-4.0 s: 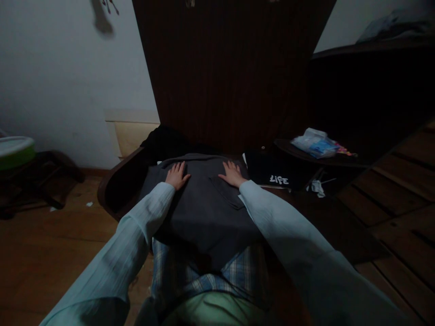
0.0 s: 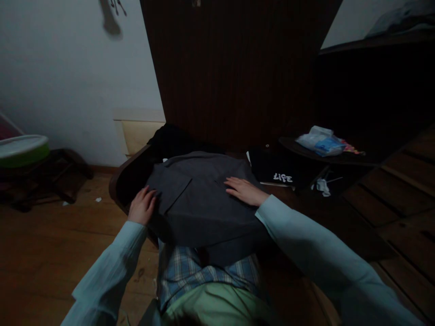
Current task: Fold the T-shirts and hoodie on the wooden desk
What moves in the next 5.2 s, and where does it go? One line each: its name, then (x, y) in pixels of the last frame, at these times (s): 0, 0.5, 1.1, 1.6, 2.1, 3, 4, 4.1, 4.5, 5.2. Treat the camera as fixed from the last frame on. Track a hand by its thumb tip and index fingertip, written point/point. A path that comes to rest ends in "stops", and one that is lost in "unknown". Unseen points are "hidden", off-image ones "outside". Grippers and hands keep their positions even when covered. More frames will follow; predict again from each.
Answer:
dark gray T-shirt: (207, 205) (215, 205) (219, 206) (216, 206) (216, 206) (217, 207) (217, 207) (216, 207) (215, 207) (212, 207)
left hand: (155, 198)/(156, 191) (153, 189)/(150, 182) (194, 190)/(200, 179) (185, 199)/(178, 194) (173, 208)/(166, 207) (203, 215)/(199, 219) (199, 184)/(194, 175) (200, 184)/(193, 176) (200, 184)/(194, 175) (194, 181)/(189, 171)
right hand: (225, 192)/(222, 185) (185, 193)/(182, 184) (196, 172)/(193, 173) (197, 180)/(198, 176) (198, 179)/(192, 180) (199, 177)/(196, 170) (197, 172)/(194, 170) (194, 166)/(191, 162) (189, 165)/(184, 162) (191, 159)/(189, 152)

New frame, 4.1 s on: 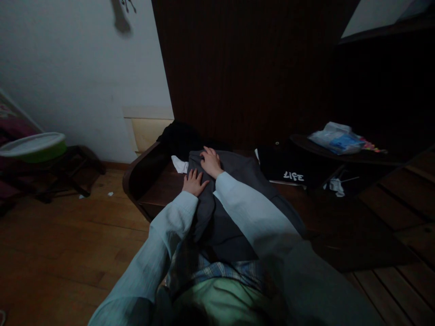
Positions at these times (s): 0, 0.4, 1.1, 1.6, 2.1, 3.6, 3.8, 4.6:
dark gray T-shirt: (224, 204) (223, 204) (220, 203) (221, 204) (225, 203) (231, 203) (233, 205) (223, 205)
left hand: (208, 181)/(201, 172) (208, 180)/(202, 172) (202, 177)/(197, 168) (192, 177)/(194, 172) (201, 180)/(205, 179) (216, 180)/(213, 173) (216, 180)/(214, 173) (216, 184)/(223, 174)
right hand: (202, 163)/(199, 159) (197, 162)/(192, 158) (199, 156)/(197, 149) (209, 150)/(209, 149) (210, 169)/(206, 167) (251, 168)/(249, 160) (249, 169)/(253, 163) (223, 170)/(223, 166)

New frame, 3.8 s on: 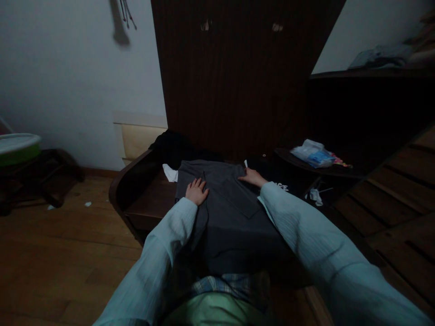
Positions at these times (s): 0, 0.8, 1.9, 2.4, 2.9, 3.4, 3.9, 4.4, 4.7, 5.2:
dark gray T-shirt: (224, 215) (214, 214) (214, 215) (214, 214) (211, 216) stops
left hand: (208, 189)/(205, 182) (207, 193)/(214, 183) (208, 186)/(211, 182) (208, 186)/(210, 182) (209, 188)/(210, 182) (209, 191)/(208, 183) (211, 195)/(210, 186) (215, 196)/(212, 185) (217, 199)/(212, 186) (203, 184)/(202, 179)
right hand: (239, 179)/(243, 173) (215, 179)/(215, 175) (233, 238)/(236, 226) (244, 245)/(241, 238) (229, 228)/(230, 227) (230, 230)/(228, 227) (208, 183)/(207, 178) (203, 168)/(202, 167) (204, 170)/(204, 169) (209, 182)/(207, 180)

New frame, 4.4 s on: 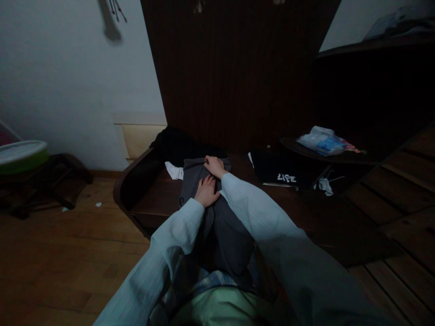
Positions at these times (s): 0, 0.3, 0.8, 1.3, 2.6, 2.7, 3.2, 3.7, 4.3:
dark gray T-shirt: (215, 208) (215, 209) (215, 208) (213, 209) (211, 208) (212, 207) (215, 207) (216, 190) (220, 192)
left hand: (219, 191)/(216, 181) (221, 194)/(216, 181) (206, 180)/(205, 175) (206, 177)/(201, 166) (186, 177)/(181, 181) (187, 179)/(183, 183) (190, 172)/(190, 173) (200, 159)/(197, 149) (209, 160)/(206, 152)
right hand: (206, 164)/(204, 163) (207, 166)/(206, 165) (212, 178)/(210, 176) (211, 179)/(211, 166) (227, 173)/(230, 173) (225, 174)/(229, 174) (227, 175)/(226, 171) (227, 163)/(227, 153) (228, 154)/(234, 143)

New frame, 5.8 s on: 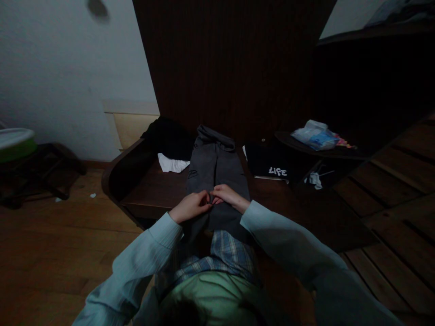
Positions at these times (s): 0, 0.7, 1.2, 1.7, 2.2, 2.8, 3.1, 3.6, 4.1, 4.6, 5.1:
left hand: (211, 206)/(210, 204) (193, 205)/(185, 201) (187, 200)/(185, 202) (191, 194)/(185, 194) (188, 195)/(182, 191) (208, 204)/(210, 200) (224, 185)/(220, 180) (223, 189)/(217, 179) (222, 188)/(215, 178) (220, 188)/(215, 174) (224, 192)/(225, 183)
right hand: (206, 194)/(211, 196) (201, 193)/(198, 190) (201, 190)/(194, 195) (201, 198)/(200, 195) (205, 205)/(207, 197) (246, 212)/(246, 207) (238, 223)/(234, 211) (245, 219)/(252, 219) (257, 240)/(253, 240) (262, 241)/(262, 245) (239, 198)/(238, 187)

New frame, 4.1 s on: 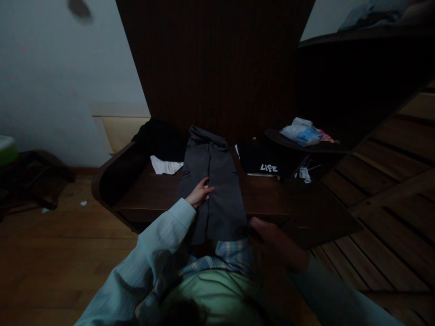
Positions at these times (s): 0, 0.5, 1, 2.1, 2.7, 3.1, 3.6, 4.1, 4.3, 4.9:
left hand: (216, 187)/(209, 177) (214, 187)/(208, 173) (218, 191)/(219, 182) (205, 196)/(203, 198) (213, 197)/(209, 199) (196, 199)/(195, 188) stops
right hand: (251, 235)/(247, 235) (255, 235)/(255, 238) (233, 195)/(231, 185) (208, 204)/(204, 191) (211, 206)/(206, 190) (210, 204)/(207, 189) (241, 217)/(240, 211) (243, 212)/(244, 214) (244, 211)/(246, 214) (245, 205)/(247, 211)

